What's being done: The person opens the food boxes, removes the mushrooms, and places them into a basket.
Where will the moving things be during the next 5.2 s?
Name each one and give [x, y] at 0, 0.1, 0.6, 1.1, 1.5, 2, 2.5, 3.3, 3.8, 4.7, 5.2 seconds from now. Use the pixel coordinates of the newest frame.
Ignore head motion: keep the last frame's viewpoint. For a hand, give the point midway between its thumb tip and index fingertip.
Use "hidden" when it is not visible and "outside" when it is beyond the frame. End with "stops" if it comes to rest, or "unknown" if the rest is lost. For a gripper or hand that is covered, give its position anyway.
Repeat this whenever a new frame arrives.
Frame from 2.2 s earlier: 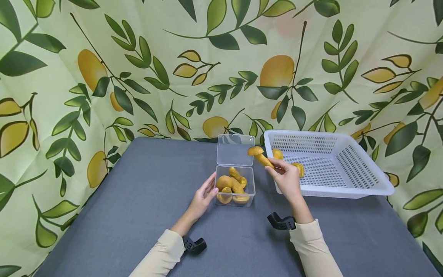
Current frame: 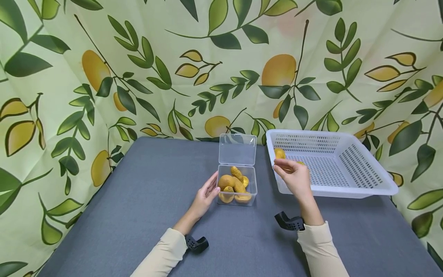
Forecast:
yellow-brown mushroom: [231, 183] [231, 183] [231, 183] [231, 183] [231, 183] [229, 183] [229, 183] [230, 182] [231, 180] [243, 168] [258, 161]
right hand: [277, 164] [273, 165] [253, 174] [238, 181] [235, 182] [235, 183] [235, 184] [236, 182] [237, 181] [252, 172] [268, 165]

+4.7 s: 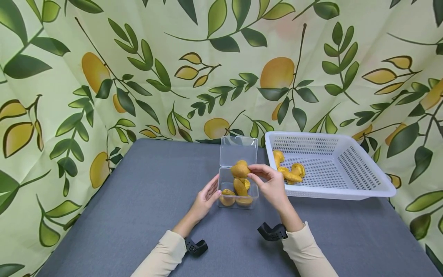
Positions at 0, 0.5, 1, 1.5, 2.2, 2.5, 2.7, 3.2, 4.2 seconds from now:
yellow-brown mushroom: [242, 169] [257, 162] [267, 159] [275, 158] [285, 161] [292, 169] [294, 174] stops
right hand: [251, 173] [267, 166] [276, 164] [286, 162] [295, 162] [298, 165] [302, 165] [294, 166] [269, 173]

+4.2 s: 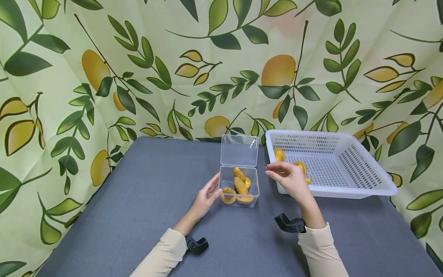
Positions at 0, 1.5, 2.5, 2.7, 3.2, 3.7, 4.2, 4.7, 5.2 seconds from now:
yellow-brown mushroom: [228, 195] [228, 195] [229, 192] [229, 191] [231, 185] [237, 180] [245, 178] [255, 173] [268, 169]
right hand: [270, 172] [233, 190] [231, 188] [232, 187] [238, 180] [246, 174] [255, 172] [269, 167] [285, 163]

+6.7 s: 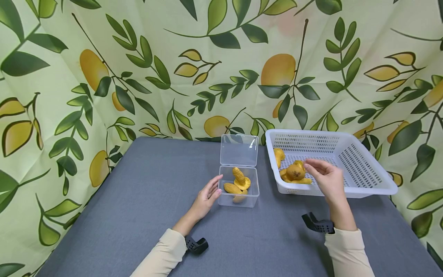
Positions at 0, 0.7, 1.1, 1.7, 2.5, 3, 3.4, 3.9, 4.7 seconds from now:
right hand: [310, 163] [292, 165] [281, 166] [265, 168] [250, 169] [243, 169] [241, 171] [238, 174] [234, 179]

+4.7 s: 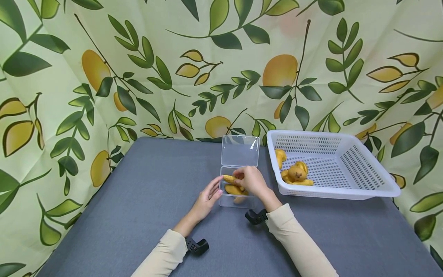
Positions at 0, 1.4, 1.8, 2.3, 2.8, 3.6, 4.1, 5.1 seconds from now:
yellow-brown mushroom: [233, 181] [236, 175] [237, 172] [245, 169] [257, 164] [276, 158] [284, 156] [284, 159]
right hand: [235, 180] [240, 173] [243, 170] [252, 167] [265, 163] [284, 156] [293, 154] [295, 154]

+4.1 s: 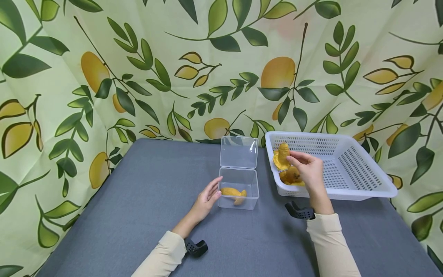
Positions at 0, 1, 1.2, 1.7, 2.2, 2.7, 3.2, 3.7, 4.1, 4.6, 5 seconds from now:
right hand: [292, 155] [294, 155] [290, 157] [276, 163] [261, 168] [249, 173] [236, 180] [229, 180] [229, 185] [230, 190] [232, 191]

